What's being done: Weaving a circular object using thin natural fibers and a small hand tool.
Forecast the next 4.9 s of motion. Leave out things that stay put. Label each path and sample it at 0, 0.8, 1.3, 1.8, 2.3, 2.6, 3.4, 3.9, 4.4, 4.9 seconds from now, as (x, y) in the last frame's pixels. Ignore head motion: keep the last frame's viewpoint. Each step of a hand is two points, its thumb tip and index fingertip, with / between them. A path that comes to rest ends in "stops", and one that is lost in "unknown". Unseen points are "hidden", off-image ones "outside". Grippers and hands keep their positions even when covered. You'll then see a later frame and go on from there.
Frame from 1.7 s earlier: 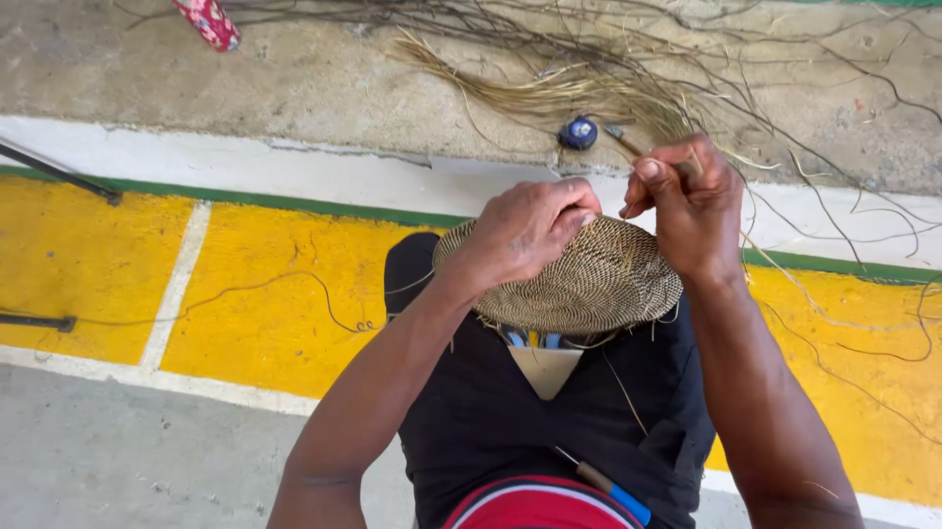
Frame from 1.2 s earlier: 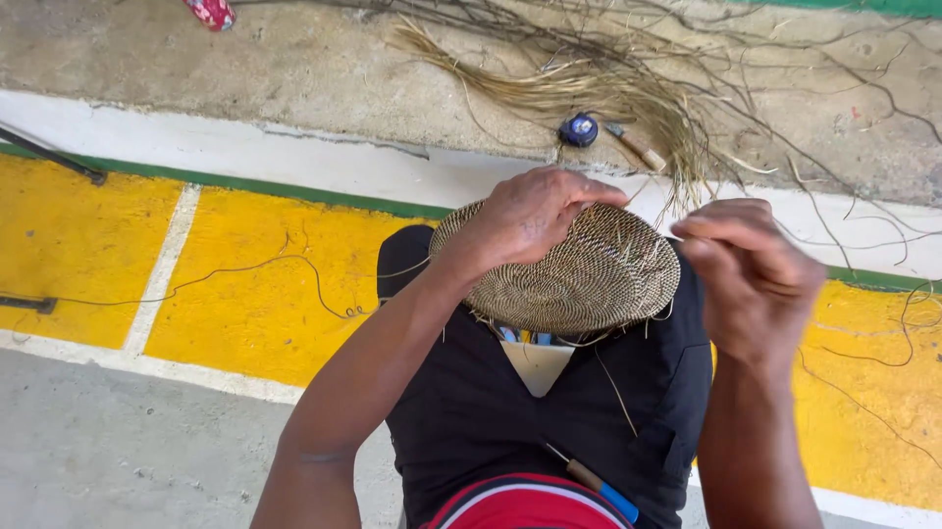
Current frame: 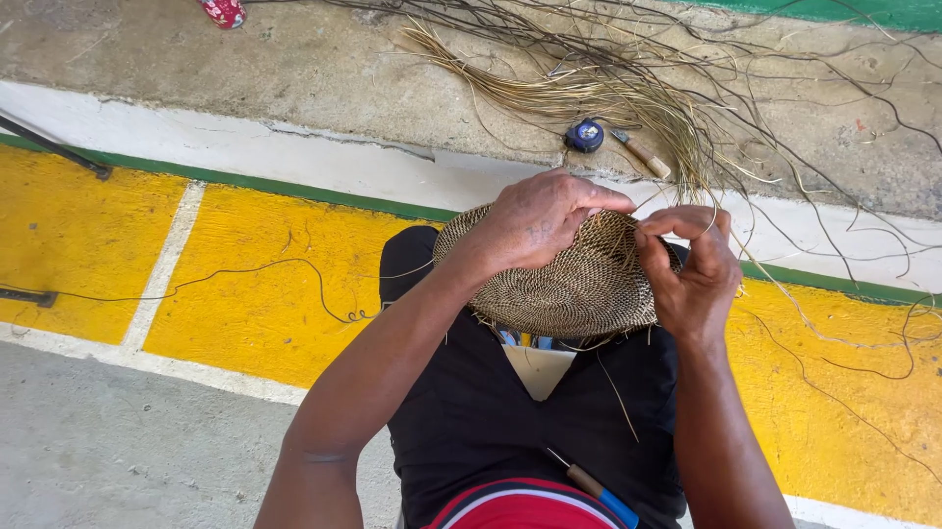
thin pale stitching fiber strand: (680, 188) (676, 201) (658, 244) (674, 206) (631, 162) (628, 189) (643, 165) (666, 182) stops
left hand: (587, 212)/(633, 207) (583, 216)/(622, 209) (579, 224)/(633, 213) (591, 216)/(598, 206) (596, 208)/(604, 204) (613, 203)/(612, 199) (593, 196)/(613, 185) (595, 208)/(621, 197) stops
right hand: (640, 231)/(653, 229) (621, 230)/(634, 225) (630, 221)/(612, 209) (647, 173)/(633, 173) (662, 131)/(654, 135) (638, 166)/(633, 158) (759, 55)/(749, 71) (625, 233)/(637, 227) (621, 229)/(630, 217) (617, 233)/(627, 223)

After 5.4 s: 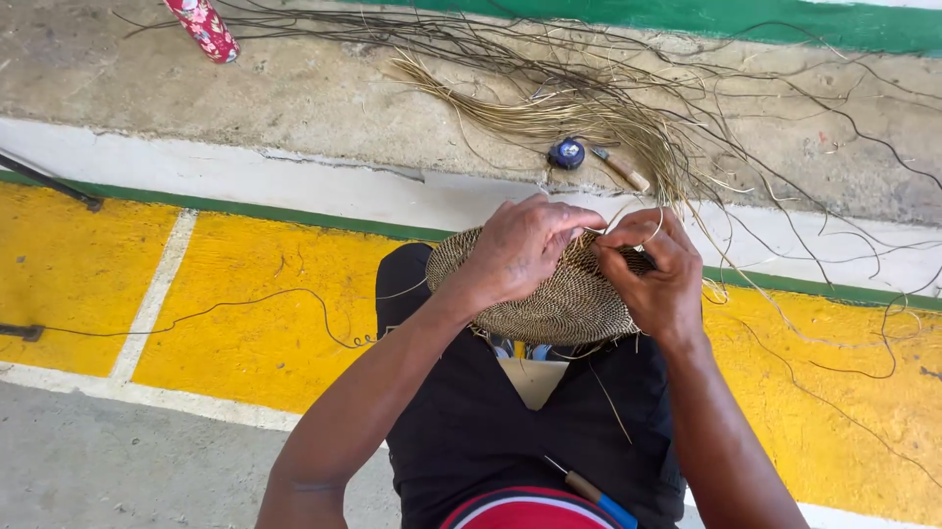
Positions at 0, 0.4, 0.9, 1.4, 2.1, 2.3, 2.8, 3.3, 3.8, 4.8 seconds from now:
thin pale stitching fiber strand: (645, 200) (647, 205) (642, 255) (613, 224) (602, 178) (619, 181) (630, 211) (627, 211) (629, 204) (622, 272)
left hand: (574, 236)/(599, 225) (575, 237)/(602, 226) (575, 248)/(573, 242) (575, 232)/(583, 225) (571, 226)/(578, 223) (570, 224)/(585, 219) (572, 226)/(588, 218) (573, 232)/(592, 222) (575, 233)/(592, 216) (576, 265)/(572, 257)
right hand: (603, 250)/(610, 240) (600, 253)/(612, 242) (608, 244)/(587, 232) (619, 189)/(602, 180) (642, 57)/(636, 96) (699, 192)/(681, 193) (593, 255)/(609, 248) (592, 250)/(600, 236) (595, 250)/(602, 237) (599, 263)/(580, 256)

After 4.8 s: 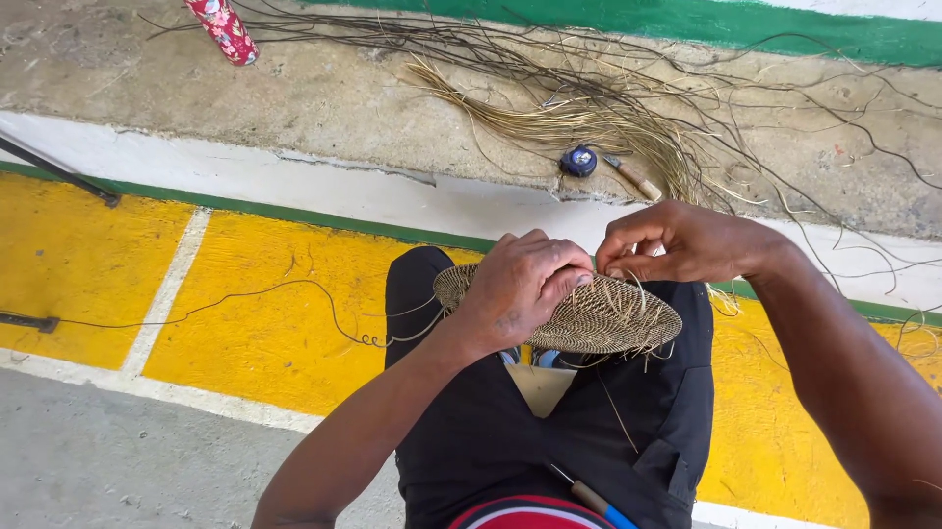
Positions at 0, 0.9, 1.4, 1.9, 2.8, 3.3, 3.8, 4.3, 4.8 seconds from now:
round woven fiber basket: (559, 309) (561, 292) (559, 293) (556, 297) (550, 296) stops
thin pale stitching fiber strand: (636, 288) (604, 227) (607, 188) (629, 214) (636, 213) (632, 213) (637, 223) (637, 228) (626, 232)
left hand: (591, 281)/(586, 272) (591, 243)/(593, 237) (587, 237)/(587, 234) (579, 243)/(599, 235) (576, 242)/(600, 229) (578, 244)/(600, 232) (573, 246)/(601, 234) (577, 250)/(600, 238) (581, 248)/(580, 242)
right hand: (613, 278)/(594, 270) (600, 190)/(608, 208) (629, 85)/(628, 115) (637, 256)/(651, 234) (616, 251)/(630, 241) (609, 249)/(626, 240) (601, 255)/(621, 253) (600, 258)/(615, 253) (596, 264)/(607, 259)

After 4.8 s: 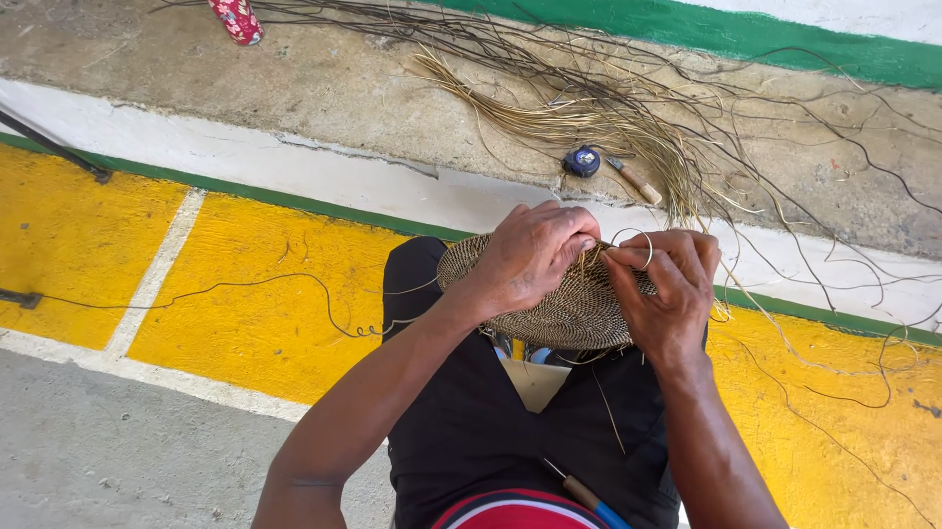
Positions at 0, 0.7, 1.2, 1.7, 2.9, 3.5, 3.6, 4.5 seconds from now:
thin pale stitching fiber strand: (639, 231) (628, 275) (606, 238) (604, 213) (636, 237) (637, 242) (638, 248) (621, 256)
left hand: (593, 245)/(592, 239) (601, 279)/(586, 261) (599, 270)/(585, 254) (600, 256)/(595, 250) (601, 273)/(607, 249) (594, 273)/(608, 247) (595, 275)/(611, 247) (586, 270)/(590, 252)
right hand: (607, 261)/(619, 256) (617, 254)/(602, 243) (614, 214)/(609, 212) (601, 170)/(632, 192) (620, 276)/(635, 265) (612, 272)/(617, 261) (611, 272)/(617, 261) (636, 280)/(632, 262)

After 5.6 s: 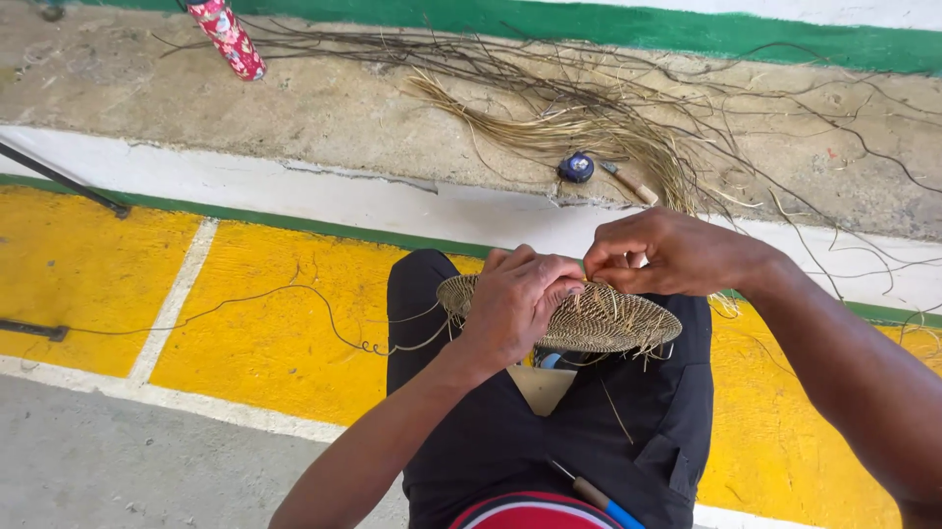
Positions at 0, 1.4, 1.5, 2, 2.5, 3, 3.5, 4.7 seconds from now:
round woven fiber basket: (561, 313) (566, 285) (567, 286) (560, 295) (557, 297) (557, 297) (558, 297) (561, 311)
thin pale stitching fiber strand: (606, 291) (593, 198) (601, 199) (606, 216) (606, 218) (602, 219) (598, 221) (606, 272)
left hand: (576, 289)/(578, 278) (583, 236)/(583, 234) (581, 237)/(581, 234) (576, 243)/(590, 234) (577, 244)/(592, 233) (576, 246)/(592, 227) (577, 246)/(591, 228) (581, 272)/(572, 261)
right hand: (600, 287)/(589, 278) (584, 140)/(591, 178) (596, 143)/(605, 182) (616, 260)/(620, 240) (604, 264)/(613, 246) (597, 256)/(605, 238) (599, 248)/(604, 233) (599, 269)/(582, 262)

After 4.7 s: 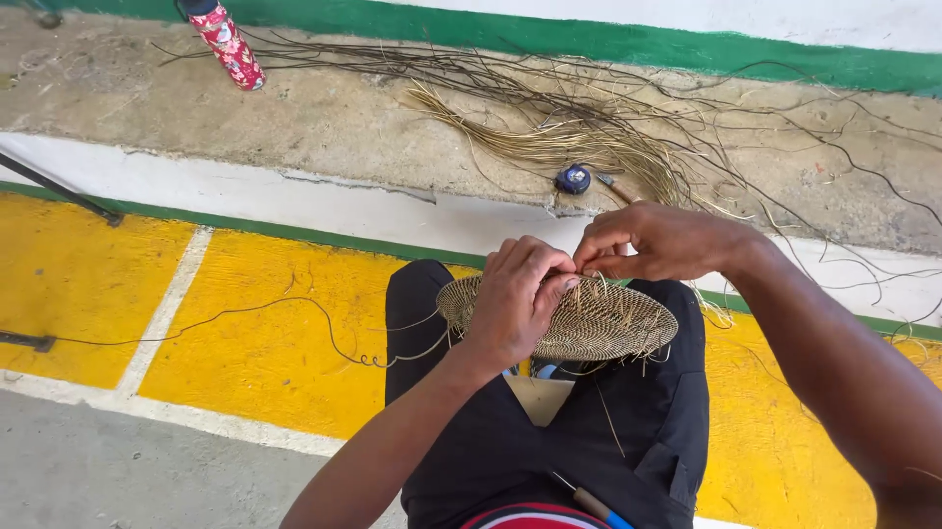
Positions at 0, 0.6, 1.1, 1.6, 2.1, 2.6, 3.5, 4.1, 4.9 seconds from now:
thin pale stitching fiber strand: (601, 279) (584, 238) (584, 231) (593, 244) (594, 247) (596, 246) (597, 248) (586, 259) (578, 242)
left hand: (577, 279)/(569, 268) (578, 256)/(577, 254) (569, 249)/(571, 248) (562, 254)/(580, 239) (565, 257)/(583, 240) (568, 257)/(584, 237) (567, 258)/(584, 239) (566, 260)/(564, 242) (566, 254)/(567, 248)
right hand: (593, 276)/(577, 270) (584, 224)/(598, 234) (595, 203)/(586, 210) (597, 273)/(602, 259) (590, 277)/(592, 261) (588, 262)/(596, 248) (587, 261)/(593, 253) (597, 265)/(596, 252) (593, 218)/(572, 205)

